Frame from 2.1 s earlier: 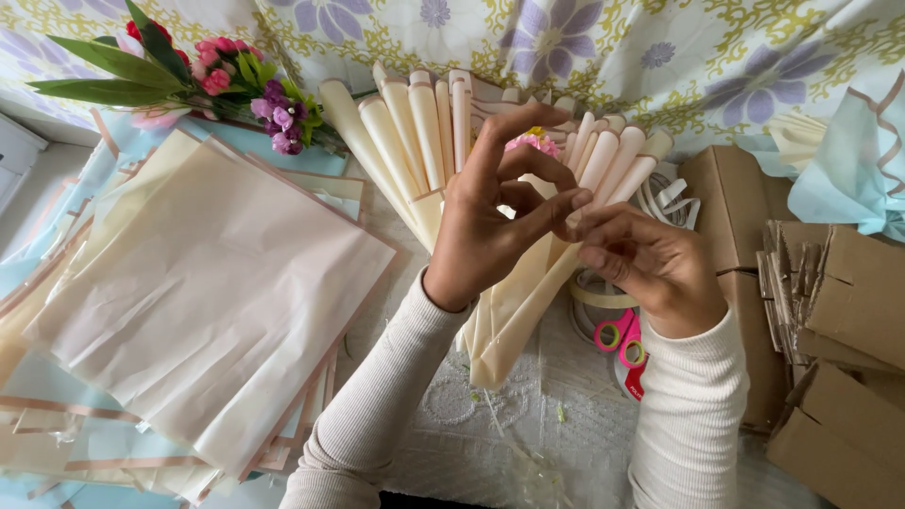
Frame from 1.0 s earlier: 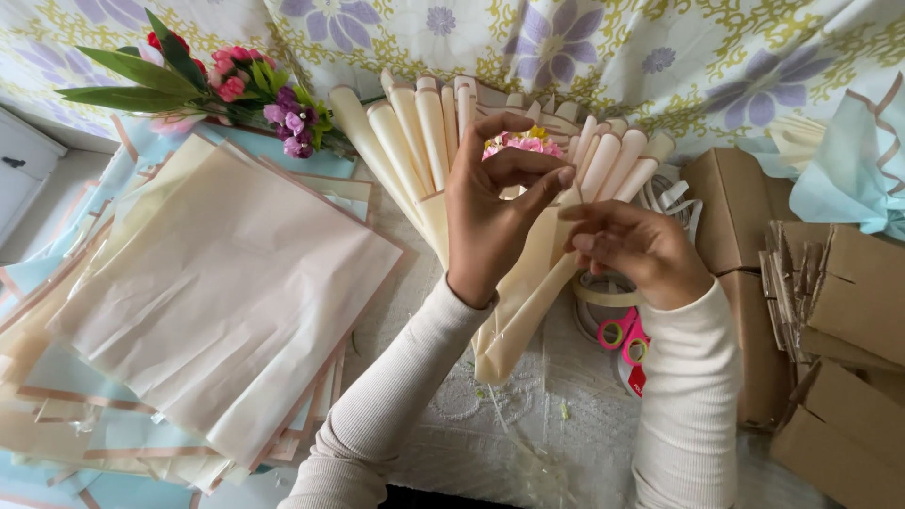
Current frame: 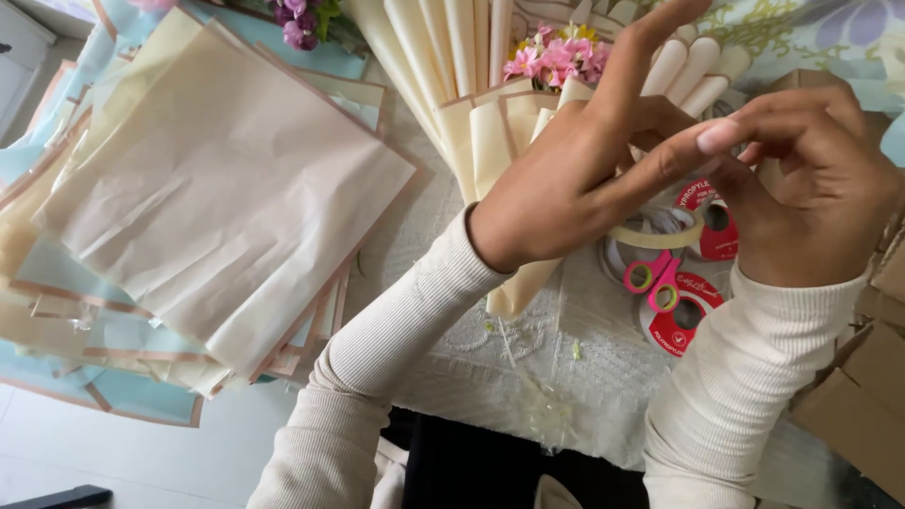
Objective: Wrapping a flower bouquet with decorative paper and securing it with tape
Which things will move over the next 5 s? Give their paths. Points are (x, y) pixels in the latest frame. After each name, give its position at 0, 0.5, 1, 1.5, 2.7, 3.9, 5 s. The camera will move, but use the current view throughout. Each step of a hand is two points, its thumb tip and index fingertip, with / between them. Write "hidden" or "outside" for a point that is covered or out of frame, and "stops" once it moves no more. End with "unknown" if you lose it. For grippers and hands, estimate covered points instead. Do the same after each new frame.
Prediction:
bouquet wrapped in cream paper: (537, 120) (537, 120) (537, 120) (537, 120) (537, 153) (545, 150) (543, 141)
piece of clear tape: (704, 128) (687, 129) (670, 129) hidden hidden hidden hidden
left hand: (727, 138)/(702, 4) (696, 103)/outside (693, 93)/outside (605, 91)/outside (496, 296)/(510, 263) (504, 289)/(510, 288) (506, 283)/(473, 271)
right hand: (695, 136)/(718, 134) (663, 126)/(681, 117) (656, 140)/(703, 100) (645, 189)/(657, 121) (507, 304)/(595, 257) (517, 308)/(561, 359) (515, 298)/(561, 322)

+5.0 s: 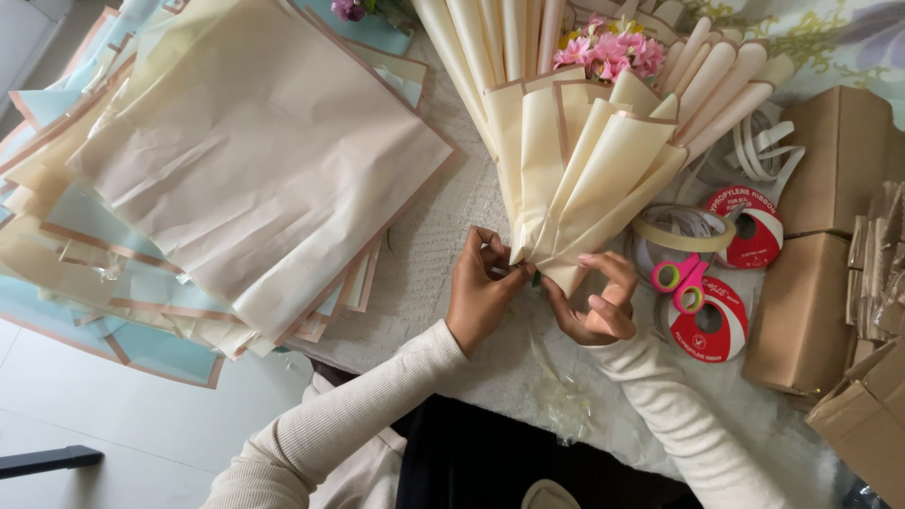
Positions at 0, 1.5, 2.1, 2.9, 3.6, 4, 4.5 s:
bouquet wrapped in cream paper: (587, 124) (605, 125) (610, 107) (602, 87) (601, 95) stops
piece of clear tape: hidden (703, 228) (696, 163) (633, 198) (628, 217) (622, 214) (620, 214)
left hand: (532, 265)/(500, 251) (595, 221)/(515, 180) (573, 225)/(537, 193) (587, 197)/(538, 182) (603, 200)/(549, 187) stops
right hand: (543, 279)/(593, 303) (592, 275)/(730, 318) (605, 234)/(802, 258) (600, 242)/(765, 257) (632, 226)/(724, 186) (620, 223)/(709, 213) (604, 213)/(692, 213)

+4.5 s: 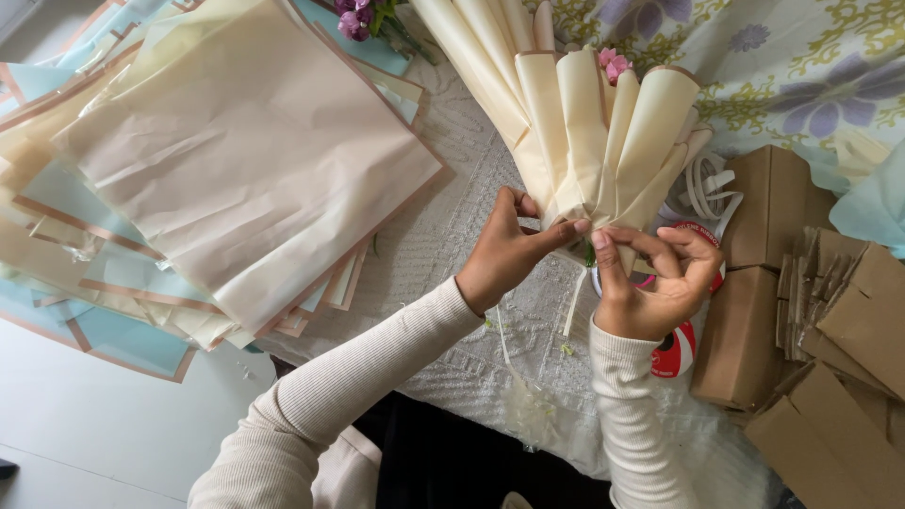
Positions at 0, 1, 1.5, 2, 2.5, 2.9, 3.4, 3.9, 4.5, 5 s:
bouquet wrapped in cream paper: (583, 124) (588, 124) (589, 125) (590, 126) (594, 125) (644, 118) (701, 105) (692, 91) (726, 50) (722, 55)
piece of clear tape: (597, 226) (599, 228) (603, 226) (617, 231) hidden hidden hidden hidden (863, 169) (834, 197)
left hand: (578, 223)/(534, 211) (586, 223)/(557, 218) (587, 223)/(557, 219) (599, 223)/(564, 219) (586, 223)/(551, 217) (656, 248)/(606, 216) (701, 299)/(724, 168) (687, 249)/(786, 188) (703, 244)/(782, 175) (702, 249)/(781, 177)
right hand: (583, 225)/(657, 229) (601, 226)/(654, 226) (605, 229)/(621, 221) (627, 238)/(639, 232) (618, 236)/(642, 174) (670, 249)/(809, 182) (769, 232)/outside (778, 206)/outside outside/(884, 170) outside

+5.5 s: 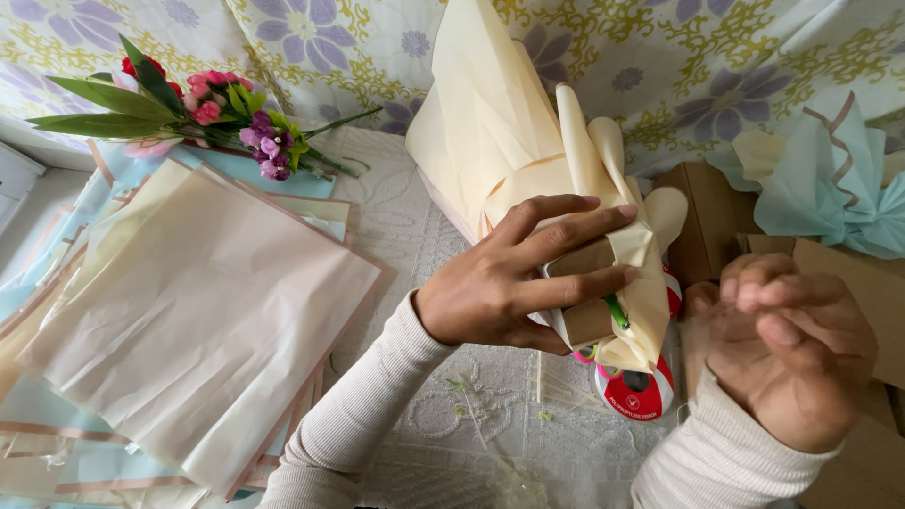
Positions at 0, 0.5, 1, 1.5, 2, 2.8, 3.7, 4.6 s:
piece of clear tape: (665, 294) (665, 305) (658, 290) (675, 297) (653, 293) (697, 317) (657, 274) (637, 269)
left hand: (575, 356)/(625, 275) (574, 359)/(628, 279) (591, 354)/(633, 281) (583, 362)/(634, 284) (581, 369)/(640, 283) (585, 365)/(645, 279) (593, 366)/(641, 273) (586, 363)/(621, 269)
right hand: (772, 332)/(768, 299) (706, 337)/(718, 270) (695, 300)/(688, 282) (706, 308)/(697, 274) (677, 288)/(653, 290) (709, 311)/(739, 270) (649, 281)/(679, 250) (648, 288)/(656, 270)

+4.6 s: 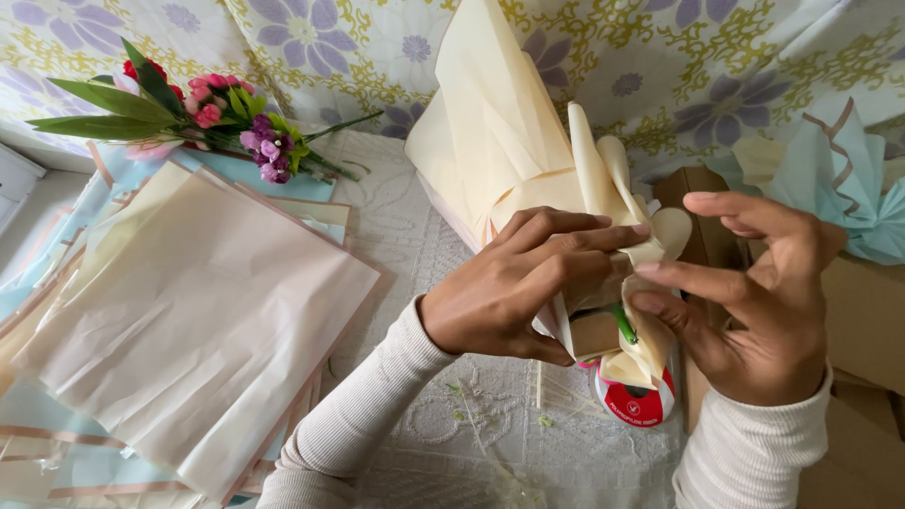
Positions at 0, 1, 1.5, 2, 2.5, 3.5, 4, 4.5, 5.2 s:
bouquet wrapped in cream paper: (540, 191) (536, 192) (530, 191) (529, 191) (521, 189) (511, 191) (507, 190) (498, 194) (500, 195)
piece of clear tape: (629, 271) (613, 272) (604, 270) (608, 277) (595, 272) (579, 276) (574, 269) (569, 273) (548, 270)
left hand: (578, 366)/(613, 271) (648, 351)/(594, 289) (575, 306)/(568, 301) (616, 342)/(593, 306) (562, 292)/(589, 268) (560, 300)/(558, 275) (543, 324)/(578, 318) (543, 321)/(559, 308) (539, 278)/(515, 282)
right hand: (640, 291)/(648, 272) (641, 290)/(630, 248) (631, 283)/(628, 251) (629, 286)/(624, 248) (622, 288)/(616, 255) (604, 294)/(597, 262) (598, 291)/(577, 262) (587, 291)/(586, 276) (587, 282)/(622, 271)

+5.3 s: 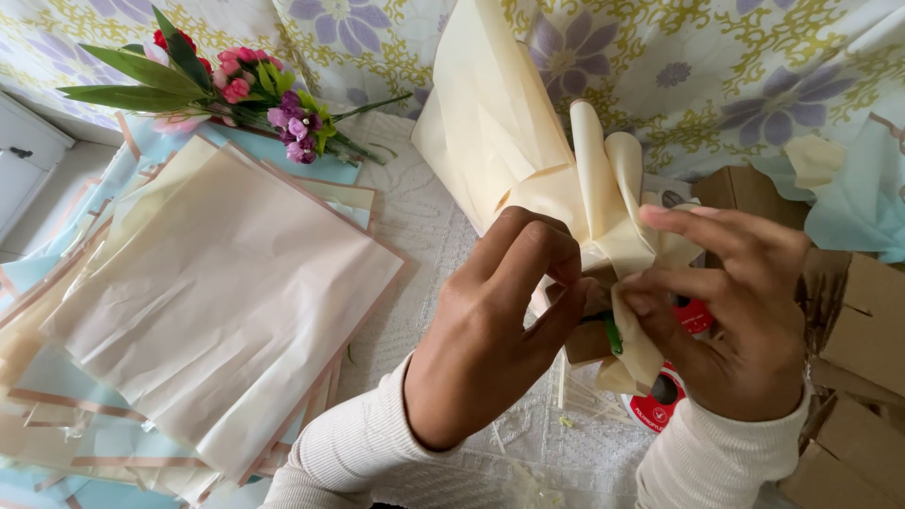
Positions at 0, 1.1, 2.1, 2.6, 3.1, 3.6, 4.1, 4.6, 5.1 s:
bouquet wrapped in cream paper: (549, 187) (544, 192) (537, 193) (538, 190) (540, 190) (534, 196) stops
piece of clear tape: (601, 273) hidden hidden (583, 267) (583, 266) (565, 280) (568, 273) (575, 265) (578, 264)
left hand: (587, 277)/(565, 285) (612, 322)/(633, 268) (572, 284)/(555, 277) (593, 295)/(559, 246) (562, 296)/(581, 248) (554, 316)/(572, 239) (547, 300)/(562, 254) (548, 278)/(554, 281) (546, 281)/(563, 280)
right hand: (637, 288)/(641, 279) (663, 280)/(645, 287) (628, 281)/(618, 274) (636, 285)/(628, 277) (627, 283)/(617, 282) (611, 292)/(606, 294) (621, 278)/(619, 280) (629, 272)/(632, 273) (626, 269)/(632, 273)

